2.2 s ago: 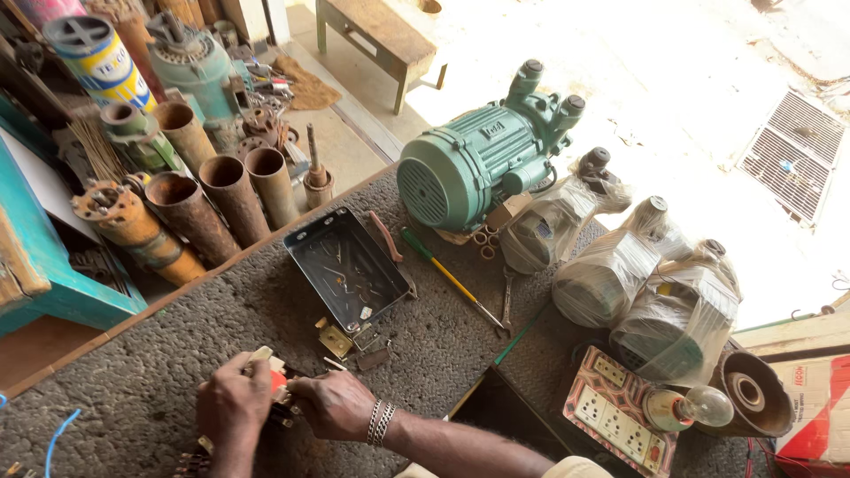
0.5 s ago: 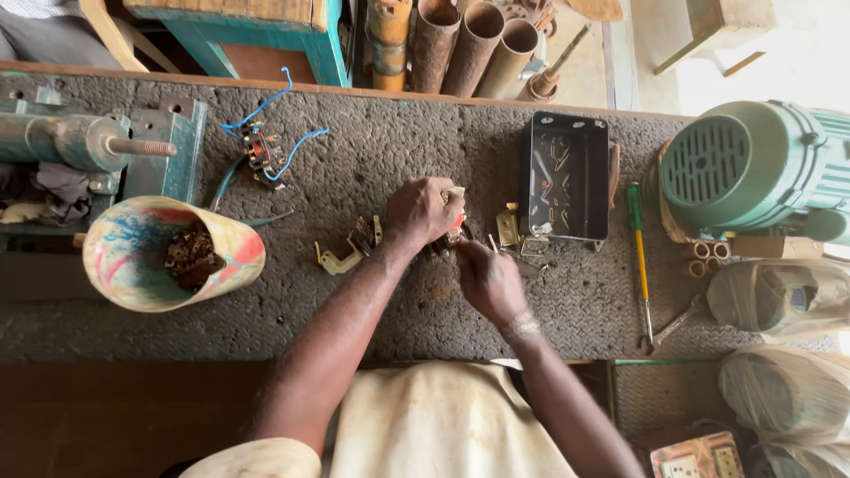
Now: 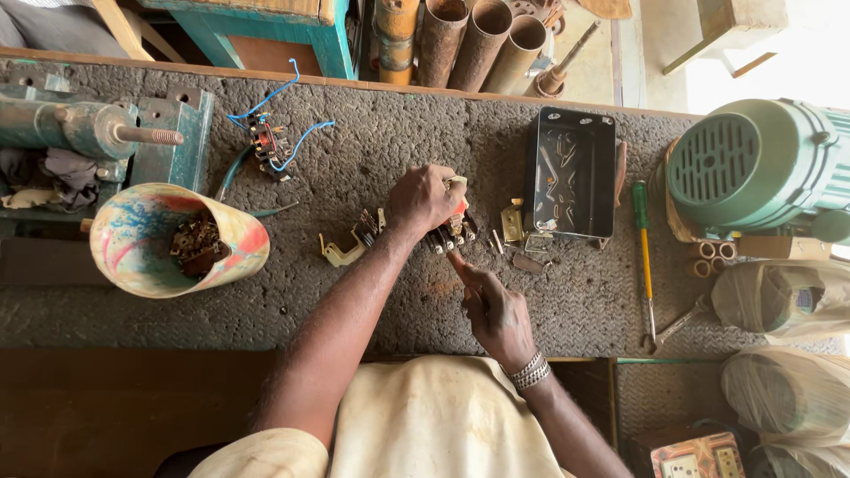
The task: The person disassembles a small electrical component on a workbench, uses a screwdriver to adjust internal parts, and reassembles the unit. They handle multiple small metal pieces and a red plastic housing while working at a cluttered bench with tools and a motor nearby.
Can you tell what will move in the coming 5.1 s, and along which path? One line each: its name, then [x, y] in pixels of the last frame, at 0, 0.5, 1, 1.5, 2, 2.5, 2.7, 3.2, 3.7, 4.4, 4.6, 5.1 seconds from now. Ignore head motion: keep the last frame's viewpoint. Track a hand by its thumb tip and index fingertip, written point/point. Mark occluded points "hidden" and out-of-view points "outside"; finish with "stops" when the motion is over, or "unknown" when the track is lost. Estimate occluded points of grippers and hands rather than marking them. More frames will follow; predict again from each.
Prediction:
small reddish-brown file: [457, 263] [458, 250] [448, 242] [449, 241] [447, 239] hidden hidden hidden [447, 233] [446, 236] stops
left hand: [459, 181]/[450, 174] [459, 180]/[450, 175] [457, 179]/[449, 174] [458, 179]/[448, 174] [455, 178]/[448, 177] [450, 175]/[443, 178] [450, 174]/[443, 176] [443, 171]/[438, 178] [455, 173]/[445, 171] [456, 176]/[447, 175] stops
right hand: [470, 289]/[466, 267] [468, 270]/[465, 256] [455, 263]/[449, 247] [456, 266]/[451, 239] [446, 260]/[450, 235] [456, 269]/[444, 226] [451, 276]/[443, 232] [454, 270]/[439, 233] [454, 258]/[444, 229] [456, 255]/[444, 227] [461, 259]/[445, 227] [452, 254]/[444, 228]

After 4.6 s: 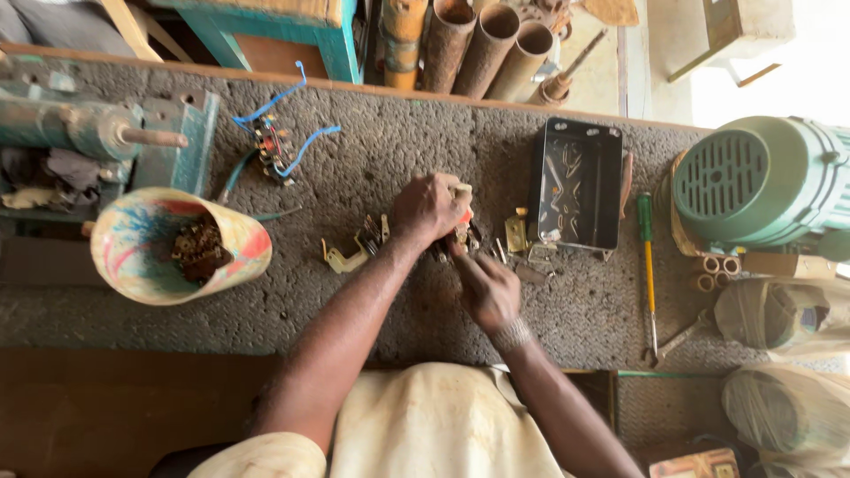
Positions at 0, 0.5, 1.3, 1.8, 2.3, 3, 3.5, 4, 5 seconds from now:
right hand: [471, 272]/[455, 240] [462, 267]/[455, 241] [465, 280]/[462, 268] [460, 275]/[457, 262] [467, 276]/[454, 248] [467, 270]/[459, 250] [459, 268]/[457, 247] [466, 262]/[457, 245] [474, 267]/[462, 251]

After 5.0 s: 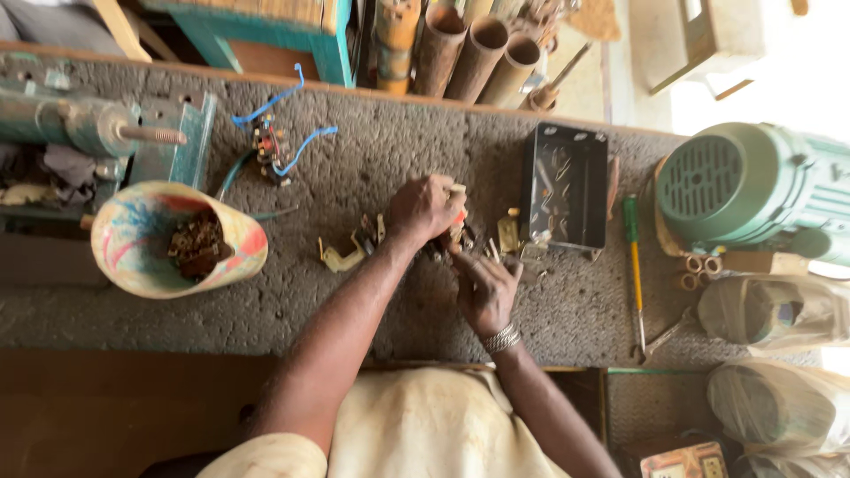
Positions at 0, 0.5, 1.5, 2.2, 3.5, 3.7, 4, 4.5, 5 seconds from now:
left hand: [465, 191]/[453, 189] [460, 193]/[451, 188] [471, 191]/[446, 207] [456, 171]/[441, 184] [455, 172]/[433, 188] [452, 177]/[434, 194] [453, 176]/[438, 184] [453, 171]/[437, 191] [446, 177]/[431, 194]

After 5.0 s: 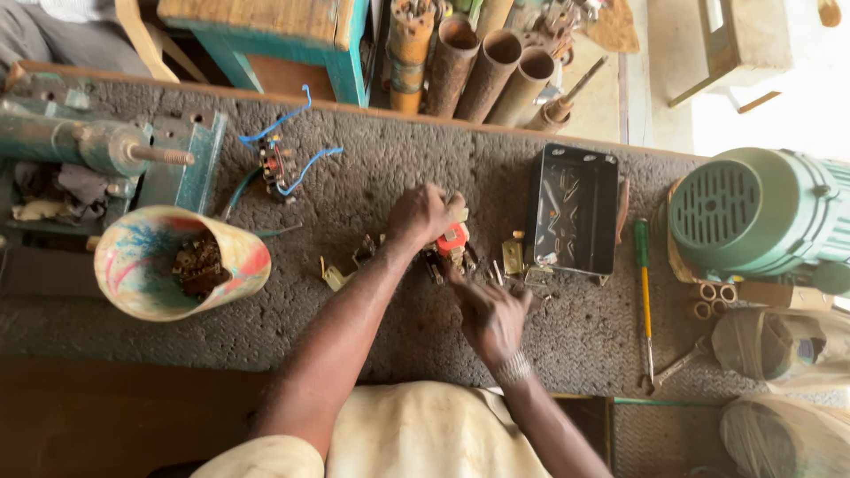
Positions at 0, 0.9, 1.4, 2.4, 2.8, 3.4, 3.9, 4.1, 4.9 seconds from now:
electrical contactor with red coil: [452, 242] [453, 237] [454, 235] [446, 236] [439, 241] [562, 401] [532, 328] [543, 313] [586, 363]
small reddish-brown file: [457, 276] [462, 299] [441, 274] [554, 293] stops
left hand: [455, 193]/[440, 209] [461, 188]/[441, 207] [461, 188]/[441, 190] [452, 188]/[441, 198] [463, 257]/[430, 200] outside/[542, 355] [531, 404]/[471, 255] [567, 400]/[483, 229] outside/[421, 241]
right hand: [460, 283]/[450, 271] [471, 328]/[470, 310] [444, 300]/[436, 268] [538, 353]/[544, 316] [483, 349]/[504, 300] [544, 420]/[651, 335] [561, 410]/[567, 265] [592, 393]/[529, 266] [529, 372]/[566, 266]

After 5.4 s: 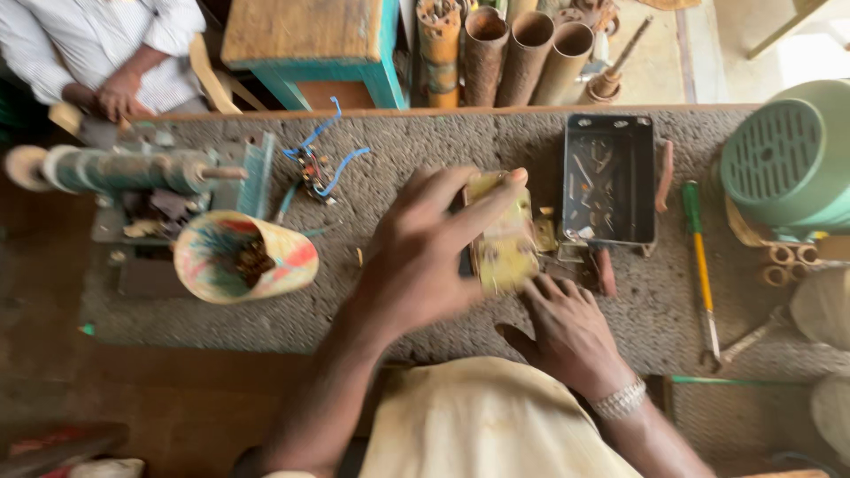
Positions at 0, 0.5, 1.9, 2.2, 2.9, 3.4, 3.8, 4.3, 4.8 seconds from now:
electrical contactor with red coil: [498, 232] [470, 213] [418, 262] [411, 262] [385, 286] [371, 308] [452, 311] [534, 298] [527, 304]
left hand: [503, 278]/[504, 191] [490, 249]/[467, 165] [341, 276]/[443, 203] [341, 289]/[430, 198] [320, 311]/[411, 197] [307, 328]/[427, 203] [449, 356]/[410, 247] [570, 364]/[507, 285] [567, 337]/[508, 295]
right hand: [509, 338]/[511, 273] [515, 367]/[518, 306] [499, 371]/[493, 312] [499, 373]/[492, 314] [501, 371]/[496, 326] [502, 375]/[497, 333] [506, 392]/[502, 282] [584, 288]/[563, 238] [567, 295]/[549, 240]

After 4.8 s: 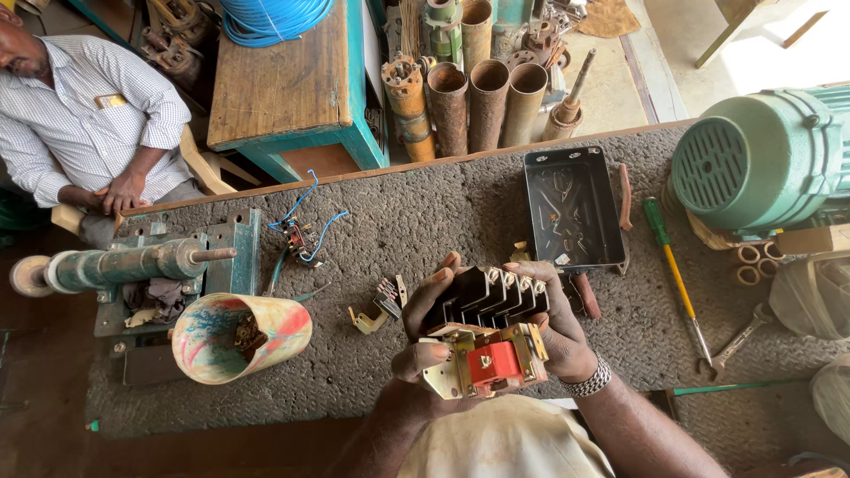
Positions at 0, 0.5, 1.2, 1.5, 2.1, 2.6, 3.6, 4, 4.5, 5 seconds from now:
electrical contactor with red coil: [489, 340] [467, 342] [489, 346] [489, 319] [445, 295] [457, 319] [414, 282] [414, 290] [452, 284] [458, 288]
green and yellow screwdriver: [676, 276] [676, 276] [676, 276] [676, 276] [676, 276] [622, 182] [596, 428] [587, 416] [637, 274] [638, 299]
left hand: [526, 371]/[452, 340] [512, 392]/[429, 337] [532, 384]/[456, 343] [527, 378]/[420, 303] [434, 300]/[430, 248] [450, 309]/[472, 273] [361, 274]/[411, 247] [366, 268]/[426, 242] [408, 275]/[464, 260] [405, 280]/[456, 256]
right hand: [532, 324]/[512, 270] [525, 335]/[508, 282] [532, 331]/[511, 277] [506, 316]/[505, 266] [501, 372]/[505, 322] [631, 223]/[638, 197] [562, 399]/[562, 394] [552, 365]/[534, 376] [644, 295]/[575, 280] [645, 318]/[580, 304]

